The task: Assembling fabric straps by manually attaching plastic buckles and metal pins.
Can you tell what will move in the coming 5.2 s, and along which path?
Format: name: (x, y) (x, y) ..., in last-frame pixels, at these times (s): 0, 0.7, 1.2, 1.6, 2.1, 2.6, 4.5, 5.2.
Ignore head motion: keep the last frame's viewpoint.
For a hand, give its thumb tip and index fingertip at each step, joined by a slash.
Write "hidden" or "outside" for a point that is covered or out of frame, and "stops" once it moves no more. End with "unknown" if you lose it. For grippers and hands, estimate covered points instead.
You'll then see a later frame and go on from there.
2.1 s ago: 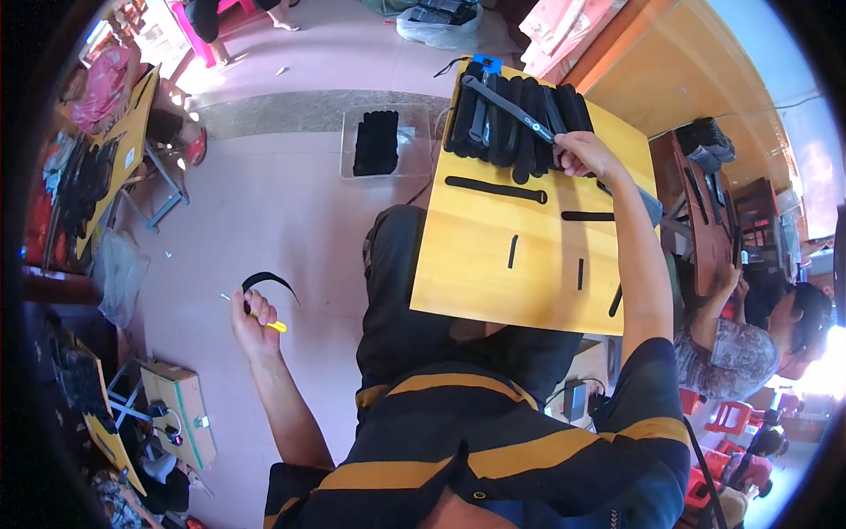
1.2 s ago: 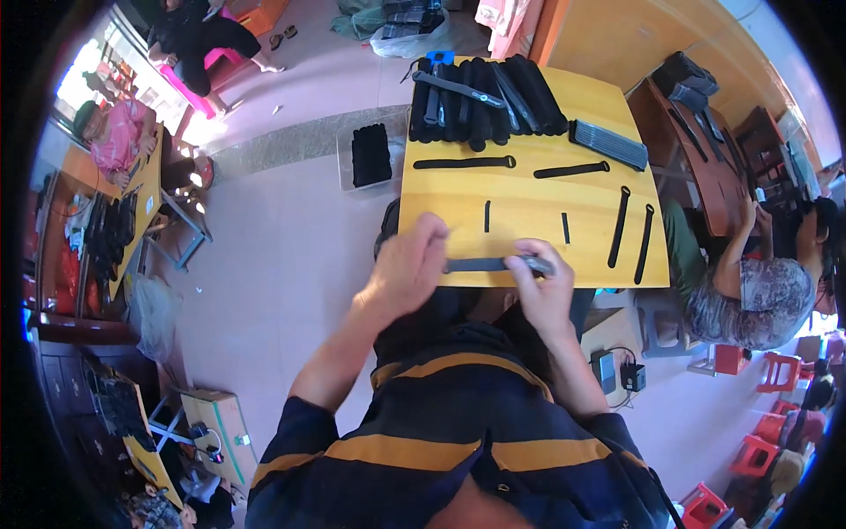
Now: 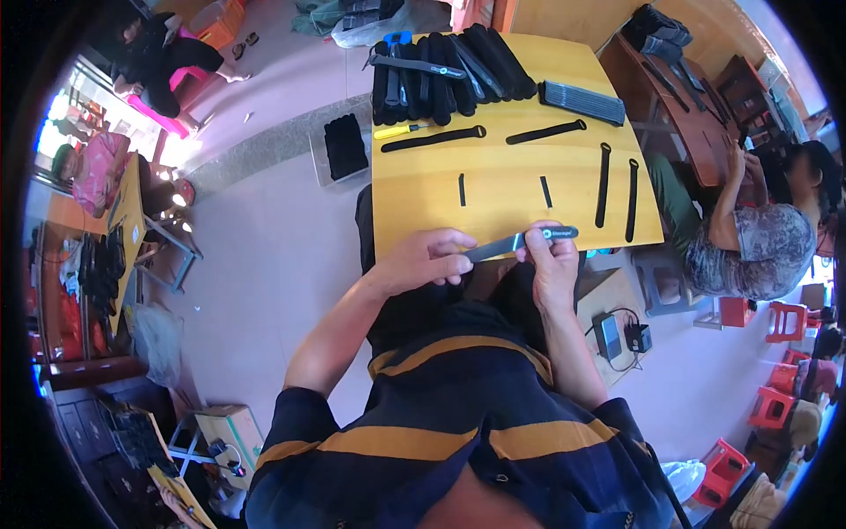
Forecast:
grey-black logo strap: (509, 245) (495, 177) (498, 172) (501, 174) (502, 176) (502, 176) (487, 179) (501, 174)
left hand: (460, 252)/(467, 243) (444, 174)/(444, 182) (445, 170)/(438, 181) (447, 172)/(440, 182) (448, 172)/(438, 180) (447, 172)/(437, 180) (482, 232)/(476, 184) (473, 234)/(465, 179)
right hand: (531, 230)/(531, 229) (543, 173)/(541, 181) (546, 168)/(546, 177) (551, 170)/(553, 180) (550, 172)/(552, 181) (549, 172)/(552, 180) (488, 222)/(495, 178) (523, 207)/(549, 167)

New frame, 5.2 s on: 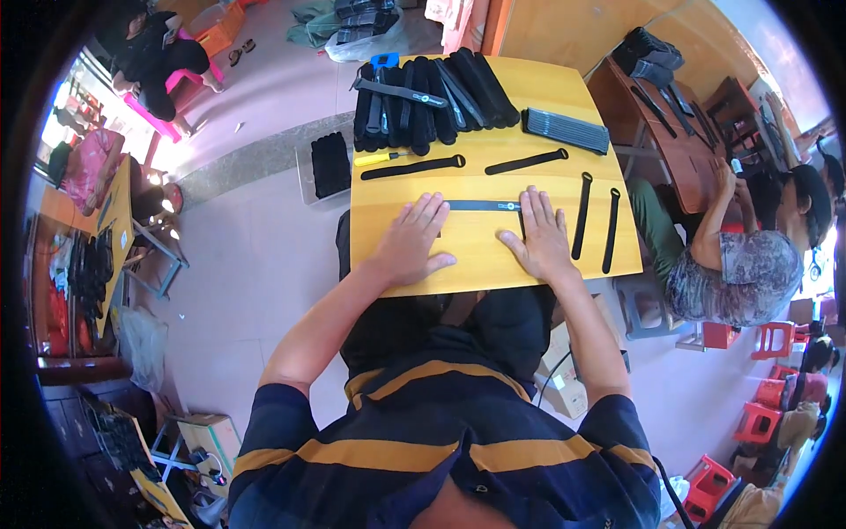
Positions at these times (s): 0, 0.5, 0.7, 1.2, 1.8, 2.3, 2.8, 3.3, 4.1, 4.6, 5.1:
grey-black logo strap: (412, 167) (412, 167) (412, 167) (438, 170) (475, 231) (452, 262) (458, 249) (475, 216) stops
left hand: (449, 260)/(443, 205) (432, 248)/(426, 199) (417, 200)/(412, 170) (418, 184)/(412, 177) (470, 278)/(469, 266) (424, 248)/(425, 244) (433, 249)/(431, 252) (418, 222)/(418, 230) (420, 218)/(416, 224) stops
right hand: (500, 234)/(528, 194) (503, 230)/(536, 191) (464, 250)/(483, 201) (472, 243)/(485, 203) (476, 233)/(457, 236) (458, 267)/(455, 279) (467, 256)/(470, 267) (527, 222)/(524, 221) (532, 212)/(532, 215) stops

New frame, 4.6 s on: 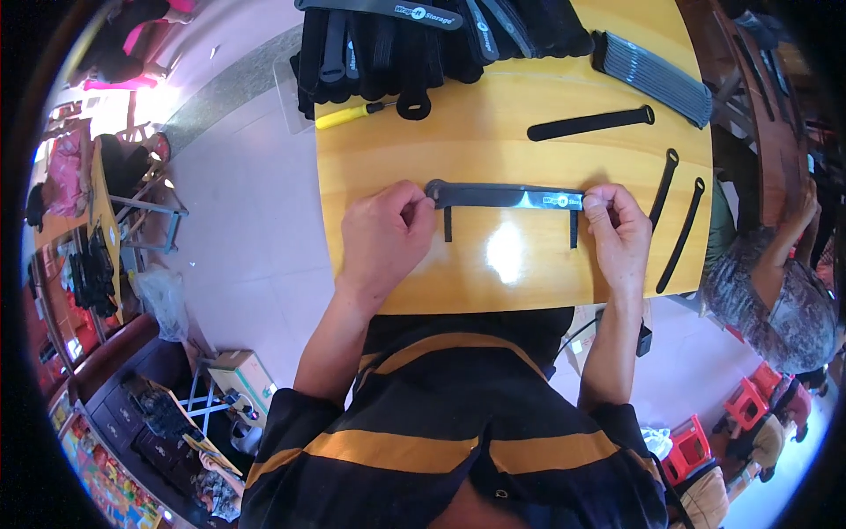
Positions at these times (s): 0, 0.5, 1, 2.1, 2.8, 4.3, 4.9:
grey-black logo strap: (508, 186) (508, 186) hidden hidden hidden (467, 182) (506, 200)
grey-black logo strap: (508, 198) (507, 198) (505, 195) (507, 187) (488, 182) hidden (528, 357)
left hand: (424, 201)/(420, 207) (422, 201)/(418, 207) (426, 198)/(418, 204) (425, 193)/(416, 198) (433, 189)/(421, 193) (564, 447)/(567, 435) (499, 412)/(477, 408)
right hand: (588, 197)/(588, 198) (588, 197)/(588, 200) (587, 195)/(588, 198) (585, 193)/(592, 200) (529, 164)/(540, 160) (437, 163)/(464, 146) (521, 173)/(533, 177)

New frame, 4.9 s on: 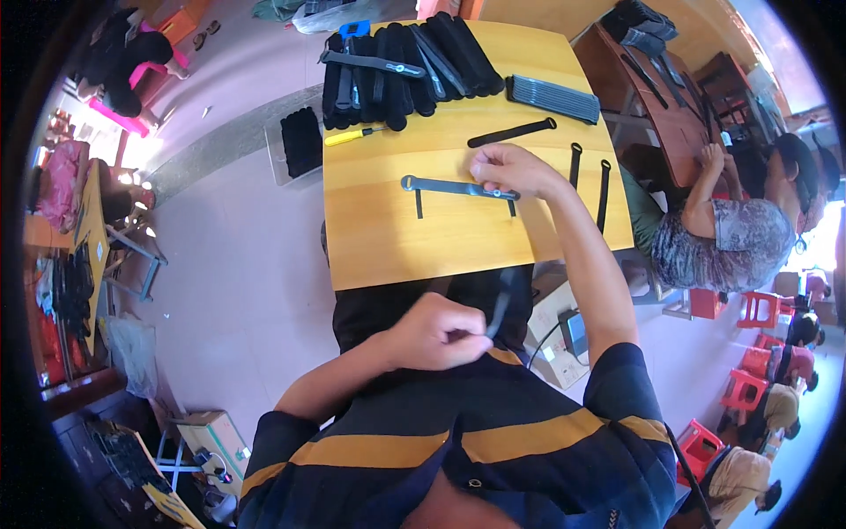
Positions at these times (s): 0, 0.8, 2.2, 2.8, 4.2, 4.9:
grey-black logo strap: (460, 188) (452, 186) (432, 186) (430, 185) (510, 162) (513, 46)
grey-black logo strap: (500, 307) (386, 251) (408, 254) stops
left hand: (485, 344)/(464, 345) (331, 249)/(332, 265) (410, 188)/(415, 173) (414, 190)/(406, 188) (526, 128)/(504, 138) outside/(451, 5)
right hand: (469, 172)/(477, 177) (480, 191)/(485, 181) (438, 196)/(442, 187) (431, 188)/(434, 183) (506, 208)/(514, 207) (435, 223)/(438, 195)

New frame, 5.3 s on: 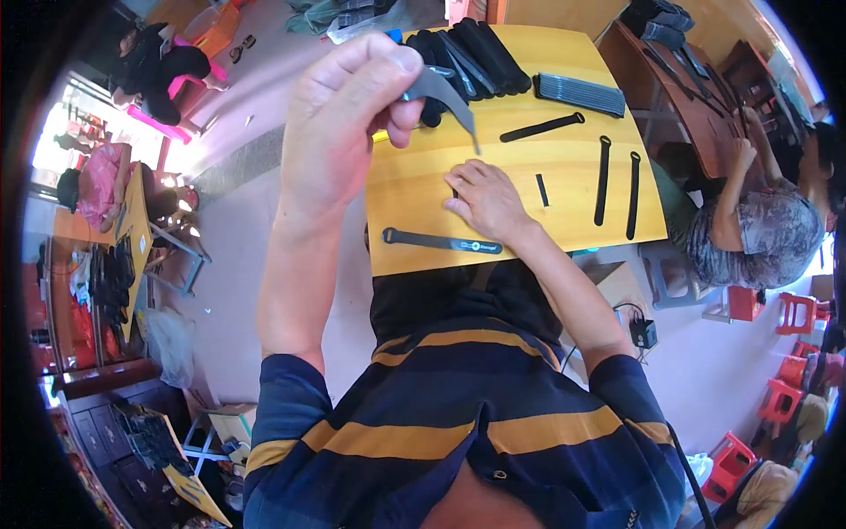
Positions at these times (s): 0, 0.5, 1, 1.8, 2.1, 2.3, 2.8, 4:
grey-black logo strap: (447, 93) (497, 166) (471, 187) (488, 169) (496, 171) stops
left hand: (398, 52)/(410, 83) (480, 135)/(452, 161) (458, 160)/(436, 181) (438, 171)/(435, 180) (439, 173)/(437, 185) stops
right hand: (449, 207)/(450, 180) (458, 168)/(466, 134) (478, 115)/(466, 113) (529, 171)/(538, 177) (543, 169)/(549, 178) stops

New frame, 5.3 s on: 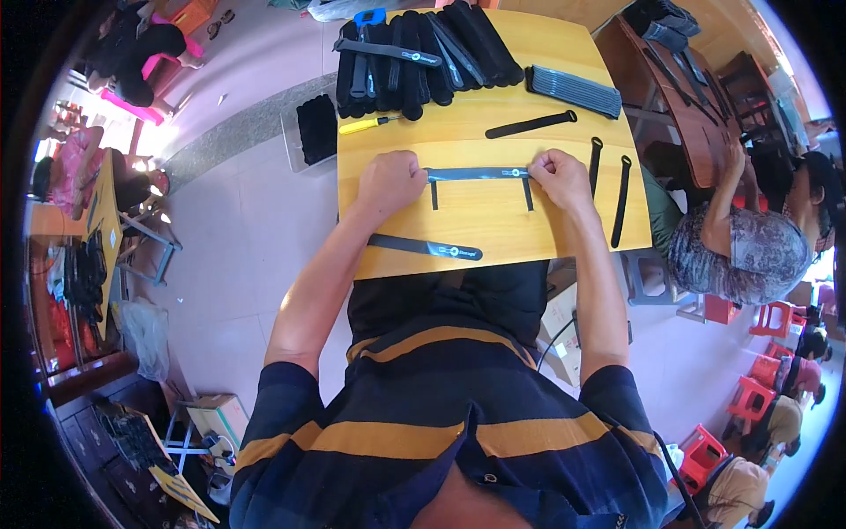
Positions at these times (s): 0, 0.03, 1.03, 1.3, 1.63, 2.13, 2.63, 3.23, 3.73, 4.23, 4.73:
grey-black logo strap: (423, 247) (423, 247) (423, 247) (423, 247) (423, 247) (423, 247) (424, 246) (428, 284) (432, 333) (431, 326) (441, 292)
left hand: (420, 172)/(412, 178) (420, 172)/(412, 178) (460, 228)/(458, 178) (460, 229)/(455, 177) (438, 228)/(431, 176) (412, 215)/(404, 170) (388, 247)/(389, 225) (395, 268)/(392, 267) (432, 325)/(427, 318) (429, 329)/(421, 324) (414, 303)/(422, 294)
right hand: (531, 168)/(536, 169) (531, 168)/(536, 169) (484, 219)/(493, 173) (505, 211)/(521, 170) (510, 206)/(526, 167) (516, 201)/(538, 167) (484, 238)/(490, 215) (456, 270)/(461, 239) (442, 330)/(438, 321) (454, 313)/(451, 308) (475, 282)/(477, 282)

